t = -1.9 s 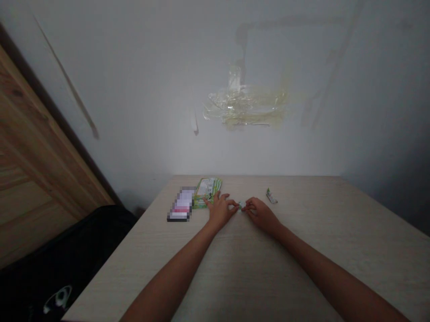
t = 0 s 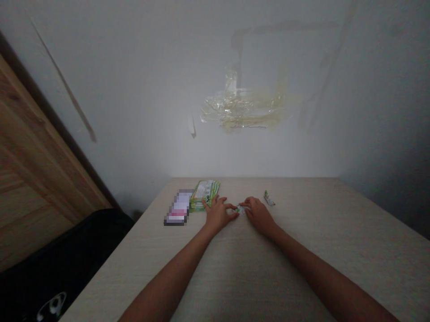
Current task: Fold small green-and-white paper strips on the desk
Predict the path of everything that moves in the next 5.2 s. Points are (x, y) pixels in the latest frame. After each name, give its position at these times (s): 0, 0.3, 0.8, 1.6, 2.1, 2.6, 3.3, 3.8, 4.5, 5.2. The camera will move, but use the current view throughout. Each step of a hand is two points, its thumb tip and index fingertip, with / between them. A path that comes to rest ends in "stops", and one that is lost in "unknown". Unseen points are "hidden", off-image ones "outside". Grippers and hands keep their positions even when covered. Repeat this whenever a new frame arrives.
left hand: (238, 214)/(236, 209) (238, 215)/(236, 209) (237, 213)/(237, 208) (237, 212)/(235, 207) (237, 212)/(236, 208) (236, 211)/(236, 210) (237, 212)/(236, 210) (236, 212)/(235, 207) (236, 212)/(233, 208) (234, 206)/(233, 207)
right hand: (248, 209)/(244, 205) (248, 208)/(244, 204) (247, 209)/(241, 202) (248, 211)/(241, 209) (248, 215)/(244, 217) (248, 210)/(243, 203) (244, 211)/(242, 199) (245, 215)/(241, 209) (245, 214)/(243, 208) (247, 210)/(246, 210)

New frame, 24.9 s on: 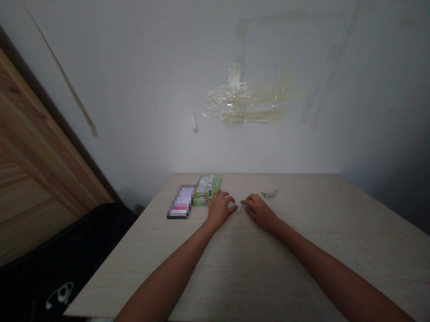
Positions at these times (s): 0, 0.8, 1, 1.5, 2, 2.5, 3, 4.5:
right hand: (246, 207)/(240, 203) (246, 207)/(244, 205) (246, 206)/(245, 205) (246, 204)/(247, 200) (246, 204)/(245, 202) (246, 204)/(244, 201) (246, 204)/(244, 202) (250, 208)/(244, 211)

